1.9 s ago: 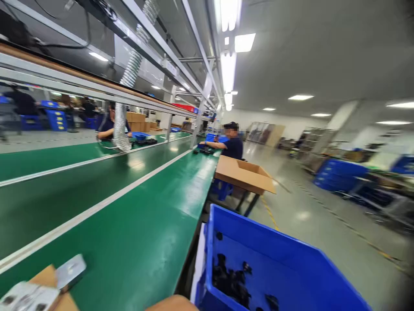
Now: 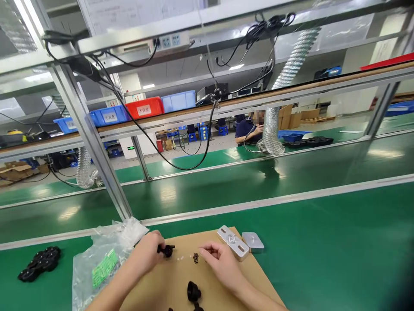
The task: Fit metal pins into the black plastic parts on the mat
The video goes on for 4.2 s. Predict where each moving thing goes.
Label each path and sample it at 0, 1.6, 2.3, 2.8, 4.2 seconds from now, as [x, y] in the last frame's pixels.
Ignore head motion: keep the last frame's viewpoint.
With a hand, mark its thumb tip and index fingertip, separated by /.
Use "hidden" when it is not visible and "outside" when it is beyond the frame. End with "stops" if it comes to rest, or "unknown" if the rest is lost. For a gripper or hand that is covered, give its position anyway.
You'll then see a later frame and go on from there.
black plastic socket part: [168, 251] hidden [193, 256] stops
black plastic socket part: [159, 249] hidden [173, 251] stops

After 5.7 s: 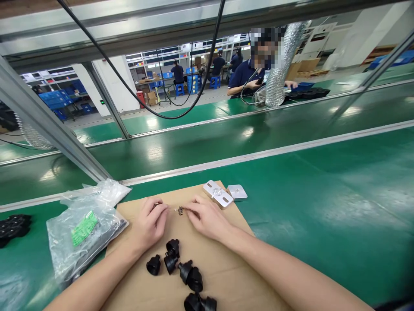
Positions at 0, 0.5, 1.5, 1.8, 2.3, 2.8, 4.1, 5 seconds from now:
black plastic socket part: [157, 205] [157, 205] [157, 205] [157, 205] [157, 205] [157, 205] [175, 218] [177, 215]
left hand: [164, 212]/[169, 209] [164, 212]/[166, 214] [179, 215]/[176, 225] [177, 214]/[176, 223] [176, 212]/[173, 224] [175, 212]/[173, 225] [178, 218]/[179, 211] [179, 223]/[177, 212]
right hand: [192, 211]/[182, 208] [189, 212]/[184, 212] [180, 218]/[179, 220] [182, 218]/[173, 217] [181, 224]/[171, 216] [182, 224]/[173, 221] [182, 223]/[180, 226] [185, 217]/[185, 224]

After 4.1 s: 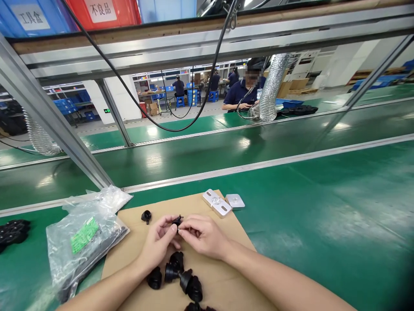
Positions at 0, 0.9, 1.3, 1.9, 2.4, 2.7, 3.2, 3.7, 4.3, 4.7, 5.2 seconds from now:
black plastic socket part: [176, 225] [179, 221] [178, 220] [177, 229] [186, 256] [190, 264] stops
left hand: [179, 225]/[180, 219] [180, 230]/[177, 220] [176, 226]/[178, 216] [175, 232]/[175, 235] [182, 251]/[187, 249] [159, 224]/[168, 223] [164, 227]/[167, 234] [164, 228]/[165, 237] [178, 225]/[174, 232] stops
right hand: [183, 230]/[180, 234] [185, 224]/[185, 232] [183, 225]/[181, 225] [182, 232]/[189, 238] [191, 218]/[184, 217] [189, 220]/[181, 218] [192, 222]/[189, 224] [184, 237]/[184, 238] [181, 226]/[179, 229] [182, 227]/[178, 229] [182, 233]/[178, 237]

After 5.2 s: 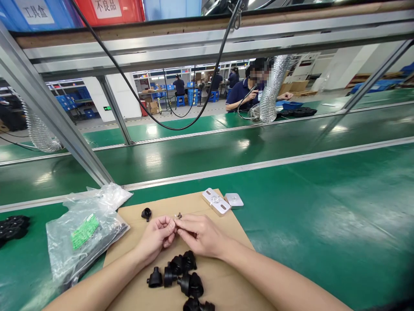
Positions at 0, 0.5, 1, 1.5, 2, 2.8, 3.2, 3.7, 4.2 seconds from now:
black plastic socket part: [146, 213] [146, 213] [146, 213] [156, 217] [175, 228] [176, 227] [177, 228] [177, 227] [178, 218]
small metal pin: [176, 226] [176, 228] [179, 224] [182, 219] [179, 225] hidden hidden hidden hidden
left hand: [178, 222]/[173, 231] [177, 223]/[172, 233] [172, 218]/[171, 227] [164, 215]/[167, 211] [184, 238]/[180, 215] [180, 232]/[178, 215] [178, 234]/[180, 216] [178, 234]/[179, 214] [177, 226]/[178, 211]
right hand: [182, 230]/[177, 233] [182, 233]/[173, 232] [184, 224]/[181, 228] [184, 220]/[180, 221] [184, 225]/[179, 229] [183, 227]/[185, 235] [184, 227]/[187, 235] [184, 228]/[184, 232] [182, 221]/[182, 224]

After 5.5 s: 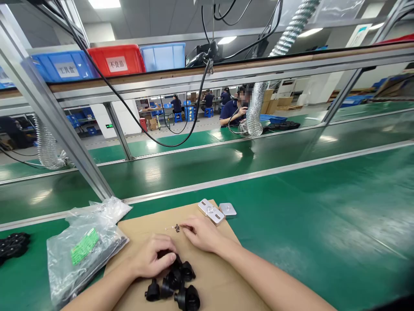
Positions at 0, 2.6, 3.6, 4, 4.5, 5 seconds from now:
black plastic socket part: hidden outside [156, 228] stops
black plastic socket part: hidden outside [145, 237] [149, 240] [153, 243] [159, 247]
left hand: [175, 256]/[178, 260] outside [148, 242]/[150, 223] [157, 227]/[162, 229] [165, 228]/[167, 234] [172, 234]/[168, 246]

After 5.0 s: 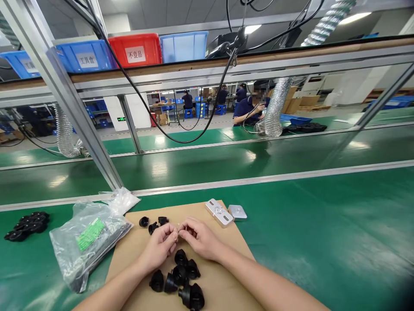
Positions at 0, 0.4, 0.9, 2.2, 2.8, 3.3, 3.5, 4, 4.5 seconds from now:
black plastic socket part: [163, 221] [163, 221] [163, 221] [175, 229] [176, 232] [177, 234] [177, 232] [177, 227] [176, 232]
left hand: [179, 230]/[175, 240] [180, 231]/[175, 241] [178, 227]/[173, 238] [176, 235]/[178, 226] [176, 239]/[179, 223] [177, 241]/[179, 220] [176, 239]/[178, 218] [175, 235]/[178, 223] [175, 236]/[180, 231]
right hand: [181, 232]/[180, 235] [181, 232]/[178, 236] [182, 236]/[176, 239] [183, 230]/[180, 230] [183, 235]/[180, 239] [184, 236]/[186, 245] [184, 233]/[184, 240] [183, 234]/[180, 231] [183, 238]/[180, 237]

